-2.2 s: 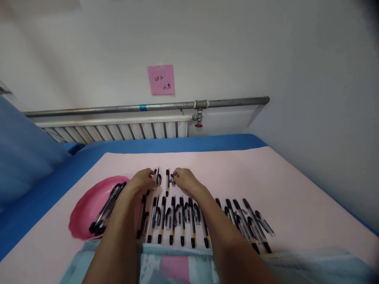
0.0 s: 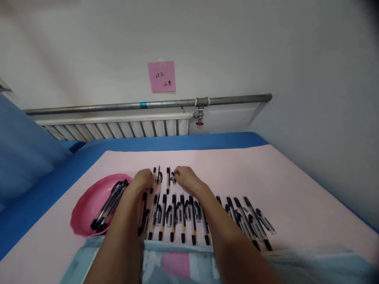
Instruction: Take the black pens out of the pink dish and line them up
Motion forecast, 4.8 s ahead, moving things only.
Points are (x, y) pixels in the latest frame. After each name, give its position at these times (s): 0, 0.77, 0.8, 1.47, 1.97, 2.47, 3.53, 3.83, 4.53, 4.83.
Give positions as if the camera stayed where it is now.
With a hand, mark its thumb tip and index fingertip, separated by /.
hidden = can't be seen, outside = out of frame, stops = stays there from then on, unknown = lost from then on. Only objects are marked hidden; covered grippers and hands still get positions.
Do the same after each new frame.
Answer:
black gel pen with clear barrel: hidden hidden hidden hidden (148, 177) (228, 198) (213, 197) (215, 201) stops
clear and black pen cap: hidden hidden hidden hidden (152, 167) (231, 188) (233, 192) (234, 193) hidden hidden
left hand: (157, 174)/(153, 177) (124, 165)/(125, 165) (118, 169)/(119, 170) unknown
right hand: (176, 177)/(173, 176) (167, 165)/(161, 162) (164, 165)/(159, 163) (136, 201)/(131, 200) (201, 199)/(197, 200) (233, 183)/(224, 191) (232, 180)/(234, 183) (219, 186)/(220, 192) stops

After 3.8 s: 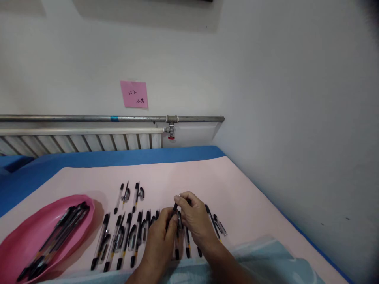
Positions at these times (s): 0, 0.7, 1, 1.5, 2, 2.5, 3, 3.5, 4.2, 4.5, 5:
black gel pen with clear barrel: (174, 211) (174, 211) (174, 212) (174, 211) (172, 211) (176, 211) (175, 211) (156, 201) (146, 188) (147, 191) (148, 193)
thin ink refill: hidden hidden hidden hidden hidden (180, 202) (179, 203) (202, 184) (163, 184) (156, 189) (152, 194)
clear and black pen cap: (189, 201) hidden hidden hidden hidden hidden hidden hidden (177, 172) (168, 178) (159, 187)
left hand: (177, 214)/(178, 214) (177, 212)/(176, 226) (177, 212)/(176, 227) (176, 212)/(176, 226) (174, 211)/(175, 224) (177, 214)/(176, 225) (176, 212)/(174, 224) (157, 201)/(157, 209) (147, 180)/(149, 182) (148, 182)/(149, 183) (146, 185)/(146, 185)
right hand: (177, 196)/(179, 202) (177, 196)/(180, 201) (177, 196)/(179, 200) (178, 196)/(180, 200) (176, 197)/(175, 198) (190, 187)/(190, 190) (181, 196)/(181, 196) (213, 175)/(216, 178) (171, 170)/(170, 171) (162, 176)/(160, 177) (155, 189)/(153, 191)

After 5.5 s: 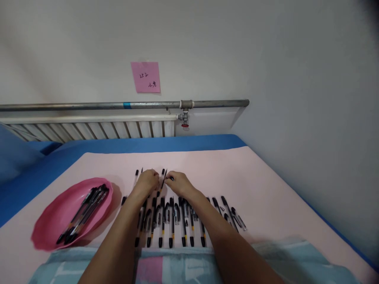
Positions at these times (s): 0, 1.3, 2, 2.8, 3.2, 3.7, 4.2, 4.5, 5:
clear and black pen cap: (172, 178) (170, 180) (171, 179) (173, 174) (166, 182) stops
left hand: (157, 176)/(160, 181) (155, 181)/(157, 180) (153, 179)/(157, 179) (153, 178)/(157, 178) (152, 179)/(157, 179) (154, 180)/(158, 180) (154, 181)/(158, 181) (155, 181)/(159, 182) (147, 170)/(149, 170)
right hand: (166, 180)/(165, 181) (164, 183)/(162, 183) (165, 180)/(166, 182) (169, 178)/(167, 172) (170, 182)/(164, 179) (168, 183)/(164, 183) (167, 185)/(165, 185) (168, 184)/(165, 184) (166, 176)/(163, 177)

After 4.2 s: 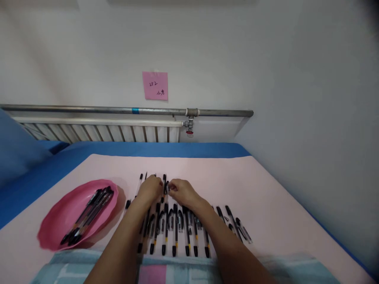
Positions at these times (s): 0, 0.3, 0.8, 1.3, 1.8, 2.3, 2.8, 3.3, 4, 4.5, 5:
black gel pen with clear barrel: hidden hidden hidden (91, 203) (88, 192) (202, 195) (198, 199) (217, 220) (206, 204) (205, 203) (205, 201)
clear and black pen cap: hidden hidden hidden hidden (95, 179) (208, 183) (205, 189) (230, 183) (221, 193) stops
left hand: (159, 186)/(162, 186) (159, 186)/(162, 187) (152, 174)/(154, 175) (83, 206)/(84, 211) (91, 192)/(96, 191) (204, 196)/(204, 192) (200, 200)/(202, 200) (216, 219)/(220, 215) (210, 207)/(209, 213) unknown
right hand: (171, 191)/(169, 190) (172, 190)/(169, 190) (171, 182)/(168, 183) (171, 179)/(165, 179) (172, 202)/(166, 199) (218, 185)/(211, 190) (205, 187)/(205, 198) (228, 181)/(222, 185) (209, 190)/(212, 195) (208, 190)/(211, 193) (211, 189)/(208, 190)

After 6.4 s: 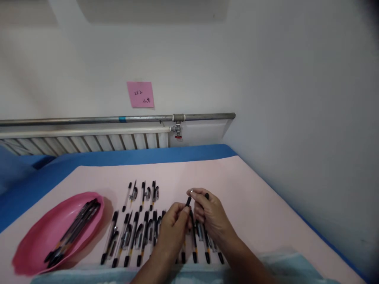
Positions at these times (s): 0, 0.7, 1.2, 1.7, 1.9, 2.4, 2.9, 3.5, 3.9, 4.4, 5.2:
black gel pen with clear barrel: (187, 205) (191, 211) (175, 204) (174, 204) (164, 186) (165, 189) (159, 190) (162, 193) (159, 195) stops
thin ink refill: hidden (200, 197) (201, 198) (182, 201) (168, 183) (170, 187) (171, 192) (171, 192) (171, 192) (170, 193) (161, 192)
clear and black pen cap: (206, 196) (220, 191) (225, 188) (219, 191) (219, 190) (219, 187) (212, 189) (202, 192) (196, 194) (171, 188) (166, 190)
left hand: (189, 205)/(189, 217) (195, 212)/(193, 222) (186, 205)/(183, 210) (184, 205)/(175, 212) (171, 187)/(167, 194) (170, 189)/(165, 187) (166, 187)/(161, 185) (166, 183)/(160, 184) (143, 206)/(143, 211) (138, 209)/(140, 213) (139, 210)/(141, 215)
right hand: (190, 192)/(190, 192) (207, 183)/(207, 184) (213, 181)/(215, 184) (206, 184)/(207, 185) (209, 183)/(209, 184) (208, 181)/(208, 182) (202, 184)/(201, 186) (195, 188)/(192, 191) (189, 193)/(187, 195) (169, 188)/(167, 190) (164, 192)/(164, 194)

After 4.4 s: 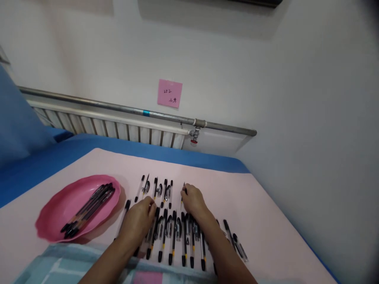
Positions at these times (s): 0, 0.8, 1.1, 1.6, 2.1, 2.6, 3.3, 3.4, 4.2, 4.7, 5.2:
thin ink refill: (182, 195) (173, 191) stops
clear and black pen cap: (185, 190) (180, 192) (185, 187) (176, 193) (176, 190) (175, 190) (173, 192) (173, 191) (177, 190) (175, 191) (174, 190)
left hand: (154, 203)/(154, 208) (155, 205)/(155, 209) (155, 205)/(155, 209) (154, 206)/(154, 210) (155, 205)/(155, 211) (147, 199)/(148, 203) (142, 196)/(144, 199) (142, 197)/(145, 199) (144, 199)/(147, 202) stops
right hand: (184, 190)/(181, 191) (178, 192)/(177, 194) (179, 188)/(179, 187) (181, 193)/(178, 190) (180, 193)/(177, 192) (182, 190)/(177, 189) (178, 198)/(173, 196) (178, 198)/(173, 195) (180, 193)/(177, 192) (179, 194)/(176, 193) (178, 195)/(173, 193)

